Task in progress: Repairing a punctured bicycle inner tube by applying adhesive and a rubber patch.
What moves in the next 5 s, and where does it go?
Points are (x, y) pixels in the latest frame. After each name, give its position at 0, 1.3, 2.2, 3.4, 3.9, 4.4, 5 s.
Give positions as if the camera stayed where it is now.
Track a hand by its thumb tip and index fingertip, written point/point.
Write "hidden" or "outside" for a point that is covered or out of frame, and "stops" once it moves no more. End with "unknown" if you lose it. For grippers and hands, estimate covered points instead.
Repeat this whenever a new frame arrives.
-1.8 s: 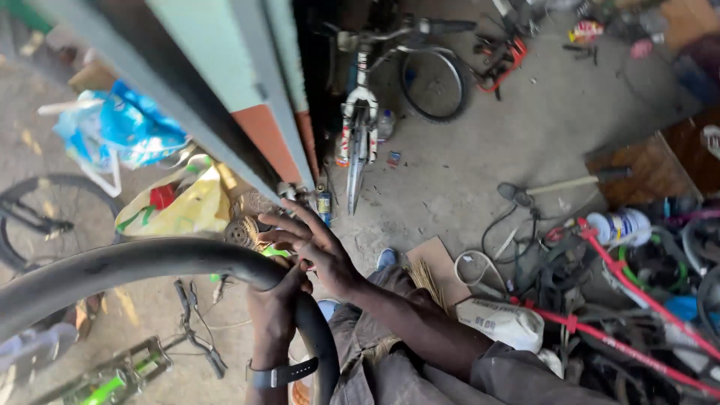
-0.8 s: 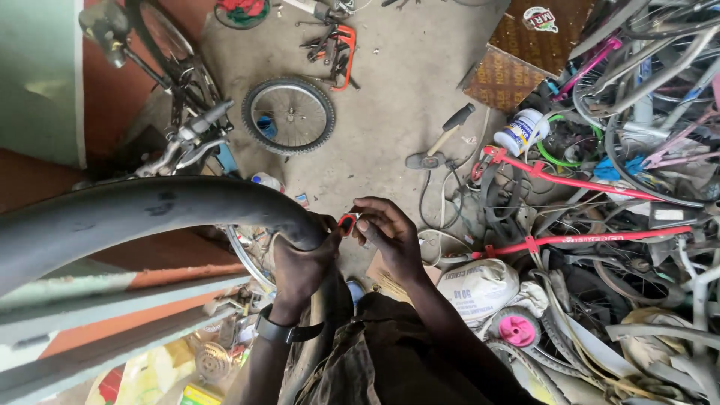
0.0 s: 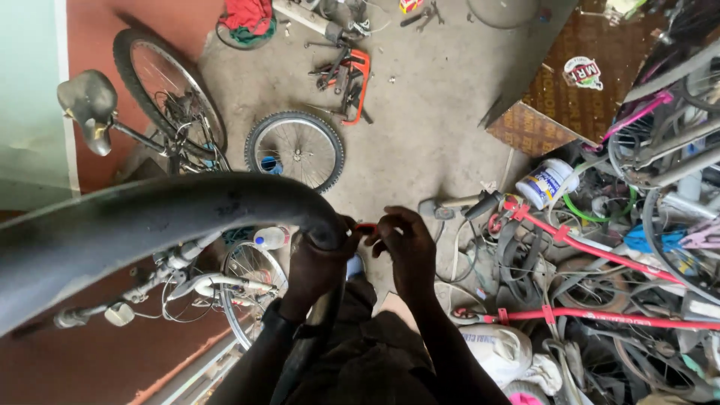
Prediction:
black bicycle inner tube: (208, 202) outside outside outside outside outside outside
small orange-edged rubber patch: (364, 228) outside outside outside outside outside outside
left hand: (371, 237)/(340, 226) outside outside outside outside outside outside
right hand: (382, 228)/(387, 213) outside outside outside outside outside outside

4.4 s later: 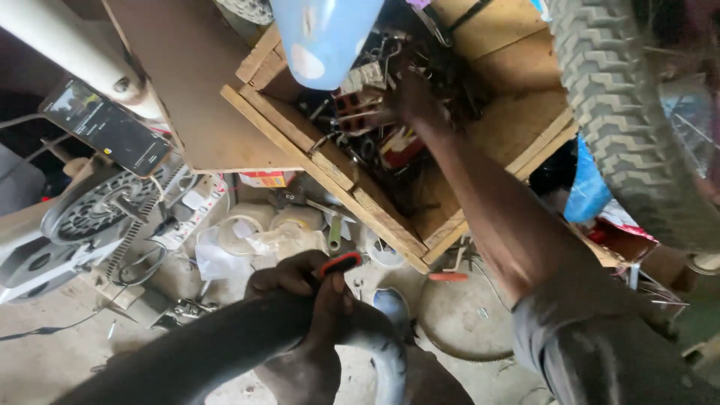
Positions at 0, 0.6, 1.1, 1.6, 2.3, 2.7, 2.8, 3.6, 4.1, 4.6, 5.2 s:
black bicycle inner tube: (231, 337) outside outside hidden hidden hidden hidden hidden hidden hidden hidden
small orange-edged rubber patch: (340, 264) (317, 384) outside hidden hidden hidden hidden hidden hidden hidden hidden
red-handled scissors: (453, 121) (553, 329) outside outside outside hidden hidden hidden hidden hidden hidden
left hand: (340, 277)/(301, 288) outside outside unknown
right hand: (394, 82)/(384, 83) (479, 260)/(491, 248) outside outside outside unknown

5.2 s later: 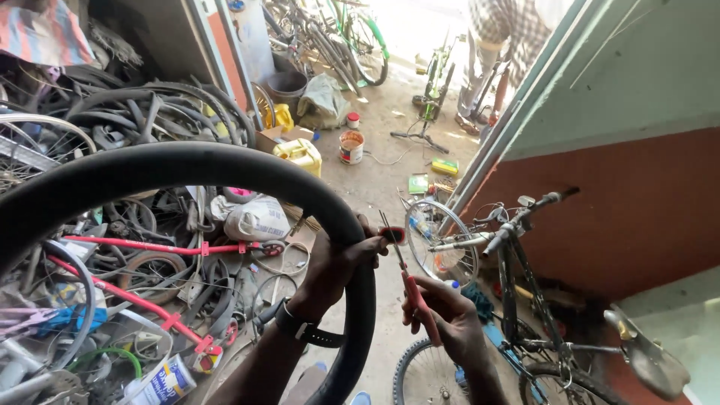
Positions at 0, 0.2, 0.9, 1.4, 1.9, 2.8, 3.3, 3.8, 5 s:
black bicycle inner tube: (242, 165) (248, 164) (292, 152) (295, 157) (297, 156) (303, 160) (305, 162) (307, 163) (310, 166)
small orange-edged rubber patch: (393, 234) (398, 226) (405, 230) (405, 238) (404, 245) (403, 254) stops
red-handled scissors: (408, 281) (414, 269) (423, 274) (422, 277) (422, 282) (421, 290) (422, 290) (421, 288) (416, 281)
left hand: (384, 243)/(371, 241) (390, 229)/(381, 220) (401, 234)/(397, 227) (400, 243)/(395, 230) (399, 252)/(390, 241) (398, 263)/(385, 255) (401, 263)/(387, 257) (404, 263)/(389, 258) (403, 259)/(390, 252)
right hand: (420, 309)/(410, 276) (427, 300)/(417, 268) (433, 303)/(426, 272) (435, 308)/(425, 276) (440, 317)/(429, 283) (441, 322)/(426, 291) (448, 320)/(425, 289) (445, 317)/(425, 286) (433, 312)/(419, 281)

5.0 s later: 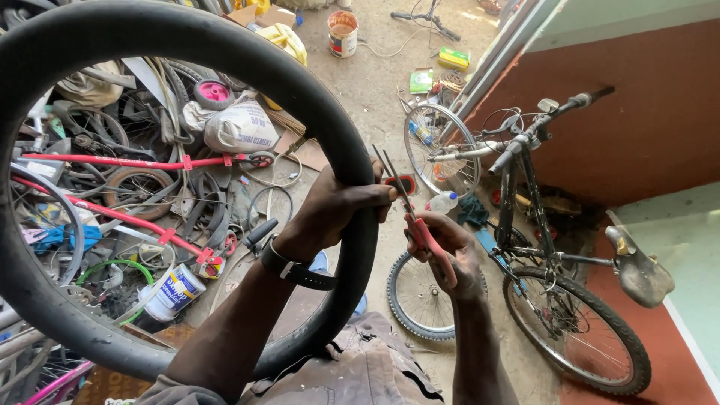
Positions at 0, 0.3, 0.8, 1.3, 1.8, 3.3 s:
black bicycle inner tube: (264, 68) (266, 69) (266, 76) (265, 80) (270, 82) (224, 47)
small orange-edged rubber patch: (399, 185) (399, 184) (396, 183) (395, 186) (401, 183) (361, 134)
red-handled scissors: (412, 216) (411, 217) (409, 218) (407, 218) (410, 215) (379, 171)
left hand: (397, 196)/(380, 186) (397, 195)/(380, 185) (395, 195)/(377, 187) (393, 194)/(381, 182) (395, 193)/(389, 191) (352, 136)/(352, 142)
right hand: (429, 254)/(416, 215) (427, 252)/(413, 215) (422, 254)/(409, 216) (424, 253)/(410, 214) (425, 254)/(411, 214) (393, 199)/(381, 171)

